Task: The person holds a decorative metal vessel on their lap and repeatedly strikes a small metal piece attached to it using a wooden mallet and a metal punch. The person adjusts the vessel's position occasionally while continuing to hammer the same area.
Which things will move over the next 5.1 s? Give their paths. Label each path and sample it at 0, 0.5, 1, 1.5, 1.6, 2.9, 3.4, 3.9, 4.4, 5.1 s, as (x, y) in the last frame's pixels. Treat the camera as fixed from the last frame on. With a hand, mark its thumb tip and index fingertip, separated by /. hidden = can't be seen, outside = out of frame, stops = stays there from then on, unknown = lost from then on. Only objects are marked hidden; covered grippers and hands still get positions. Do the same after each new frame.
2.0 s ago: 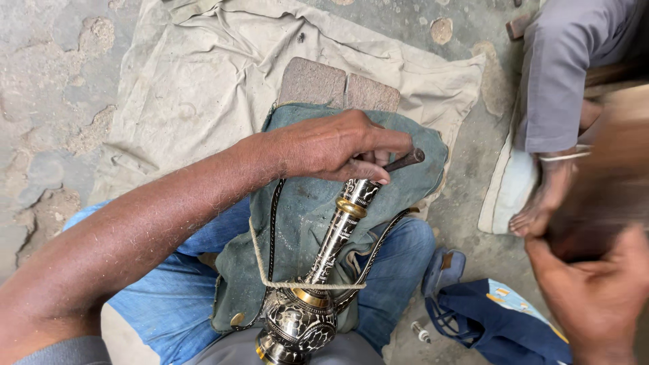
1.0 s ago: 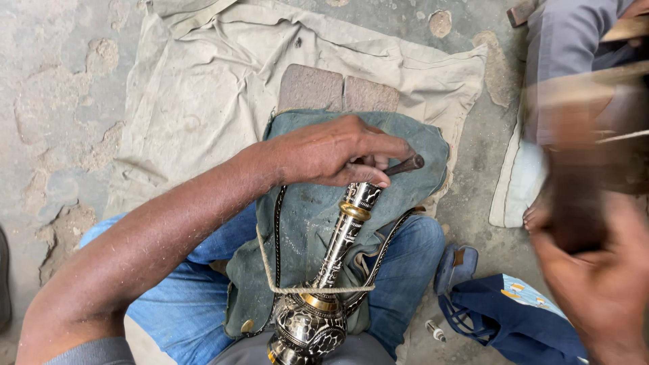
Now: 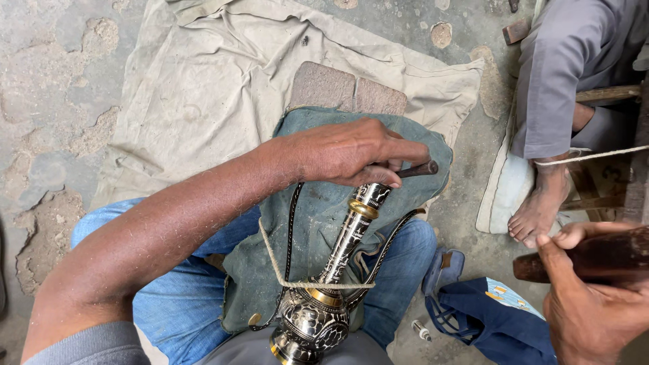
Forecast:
wooden mallet stick: (598, 255) (591, 222) (568, 205) (603, 150) (609, 142) (599, 191) (410, 266) (518, 276) (533, 143) (488, 126)
dark metal punch: (414, 170) (414, 178) (410, 158) (407, 152) (408, 154) (389, 125) (394, 172) stops
left hand: (402, 192)/(418, 165) (403, 198)/(434, 171) (397, 177)/(410, 147) (398, 178)/(409, 145) (397, 178)/(408, 145) (396, 159)/(385, 143) (384, 192)/(398, 161) (387, 187)/(402, 151) (391, 190)/(402, 153) (391, 191)/(399, 151)
right hand: (542, 239)/(575, 235) (530, 249)/(553, 230) (500, 247)/(521, 226) (557, 223)/(580, 220) (555, 219)/(582, 212) (519, 218)/(549, 198) (387, 276)/(398, 258) (450, 285)/(480, 254) (497, 225)/(508, 206) (497, 196)/(511, 173)

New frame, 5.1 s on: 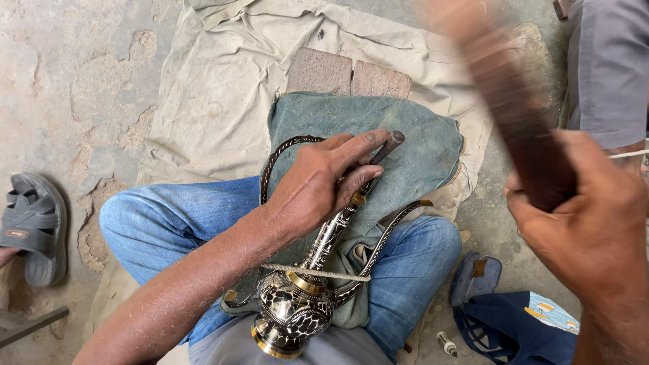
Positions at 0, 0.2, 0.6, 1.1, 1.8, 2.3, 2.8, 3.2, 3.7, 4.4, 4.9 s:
wooden mallet stick: (502, 99) (450, 131) (473, 161) (495, 153) (617, 213) (581, 136) (498, 191) (541, 174) (534, 180) (572, 221) (594, 204)
dark metal punch: (384, 150) (385, 152) (387, 154) (386, 152) (388, 154) (391, 156) (390, 160) (393, 162) (392, 166) (401, 147) (409, 149)
left hand: (383, 175)/(390, 131) (379, 176)/(387, 136) (382, 176)/(391, 137) (381, 177)/(389, 138) (380, 175)/(391, 138) (382, 176)/(393, 142) (384, 177)/(398, 145) (384, 179)/(396, 151) (383, 181)/(400, 151) (393, 169)/(404, 135) (393, 169)/(419, 135)
right hand: (516, 183)/(534, 155) (502, 191)/(509, 150) (521, 216)/(531, 183) (532, 218)/(531, 182) (546, 221)/(562, 197) (533, 230)/(536, 197) (538, 230)/(553, 208) (534, 235)/(542, 216) (532, 229)/(552, 206) (488, 252)/(514, 228) (518, 229)/(544, 207)

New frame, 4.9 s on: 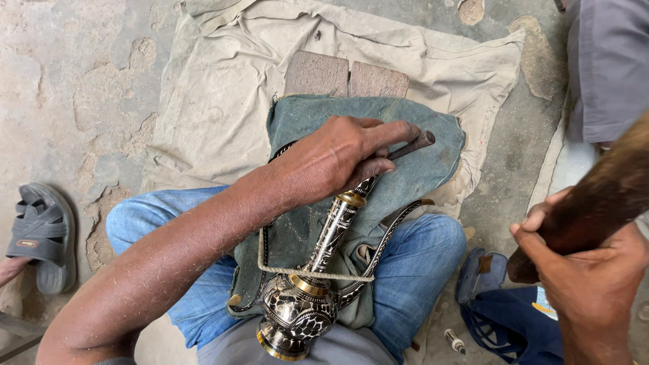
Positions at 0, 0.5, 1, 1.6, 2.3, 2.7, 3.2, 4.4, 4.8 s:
wooden mallet stick: (598, 198) (584, 158) (497, 191) (580, 171) (505, 191) (600, 226) (576, 232) (515, 197) (487, 215)
dark metal punch: (409, 148) (411, 154) (407, 158) (409, 157) (407, 162) (402, 164) (424, 162) (423, 168) (403, 142)
left hand: (393, 169)/(418, 134) (399, 173)/(420, 139) (399, 175)/(423, 140) (393, 176)/(418, 145) (392, 176)/(421, 149) (395, 177)/(420, 154) (405, 175)/(433, 151) (406, 181)/(442, 157) (397, 160)/(413, 128)
right hand: (521, 225)/(547, 202) (514, 226)/(533, 203) (513, 232)/(532, 204) (520, 227)/(532, 204) (529, 226)/(542, 215) (529, 225)/(546, 215) (497, 236)/(529, 226) (494, 237)/(513, 228) (457, 254)/(466, 235)

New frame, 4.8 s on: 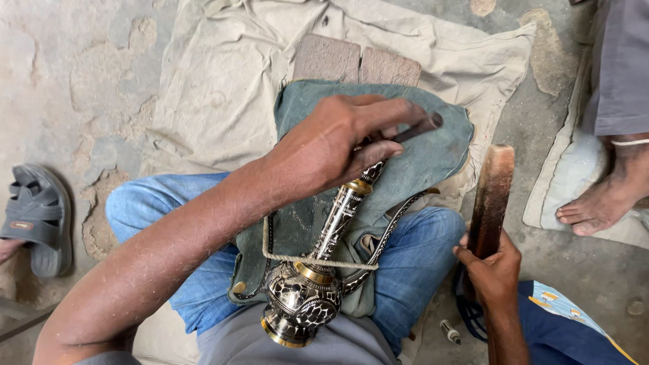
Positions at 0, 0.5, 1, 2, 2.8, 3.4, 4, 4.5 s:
wooden mallet stick: (490, 208) (598, 178) (544, 162) (605, 201) (447, 247) (444, 240) (446, 241) (446, 246)
dark metal punch: (416, 130) (400, 134) (415, 141) (414, 137) (287, 242) (344, 269) (403, 160) (424, 160)
left hand: (409, 148)/(427, 116) (397, 160)/(406, 127) (401, 164)/(421, 125) (397, 165)/(415, 124) (307, 257)/(303, 239) (347, 286)/(350, 267) (384, 177)/(408, 148) (396, 179)/(420, 151)
right hand: (458, 246)/(468, 228) (523, 236)/(540, 225) (552, 216)/(570, 191) (565, 184)/(606, 148) (418, 262)/(431, 242) (417, 260)/(428, 241) (419, 262)/(429, 246) (420, 265)/(428, 255)

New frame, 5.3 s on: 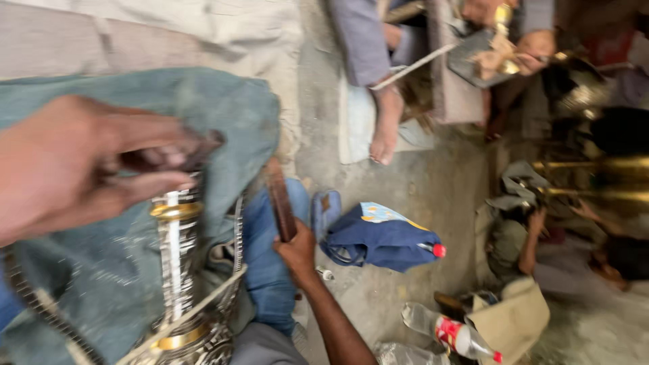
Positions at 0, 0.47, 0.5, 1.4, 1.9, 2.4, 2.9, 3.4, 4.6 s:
wooden mallet stick: (281, 203) (279, 201) (279, 201) (353, 185) (378, 161) (382, 142) (397, 163) (379, 165) (324, 190)
dark metal punch: (203, 150) (176, 150) (177, 150) (201, 146) (210, 150) (211, 152) (213, 149) (214, 157) (199, 151)
engraved metal ewer: (178, 304) (173, 290) (174, 290) (140, 310) stops
left hand: (184, 189)/(194, 157) (186, 180)/(191, 147) (186, 179)/(190, 147) (187, 179)/(169, 145) (193, 183)/(207, 139) (195, 181)/(211, 135) (200, 184)/(213, 137) (197, 189)/(213, 144) (171, 186)/(171, 154)
right hand: (271, 232)/(277, 213) (270, 232)/(278, 220) (269, 232)/(278, 220) (298, 236)/(308, 208) (327, 220)/(338, 198) (342, 204)/(356, 178) (347, 201)/(357, 197) (349, 218)/(361, 183) (301, 250)/(317, 219)

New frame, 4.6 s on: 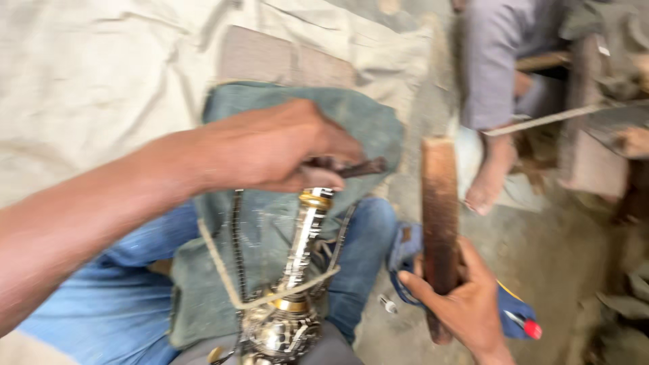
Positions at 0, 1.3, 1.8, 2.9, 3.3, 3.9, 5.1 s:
wooden mallet stick: (440, 228) (517, 239) (521, 232) (494, 185) (455, 199) (552, 226) (538, 138)
dark metal punch: (360, 169) (369, 186) (362, 158) (363, 161) (361, 163) (364, 161) (362, 133)
left hand: (333, 192)/(337, 167) (335, 194)/(358, 178) (341, 188)/(355, 155) (345, 187)/(340, 156) (343, 187)/(356, 156) (345, 188)/(357, 154) (352, 169)/(343, 139)
right hand: (404, 278)/(426, 253) (444, 252)/(457, 257) (455, 254)/(473, 244) (472, 230)/(505, 196) (470, 242)/(487, 200) (492, 223)/(517, 197) (484, 217)/(501, 195)

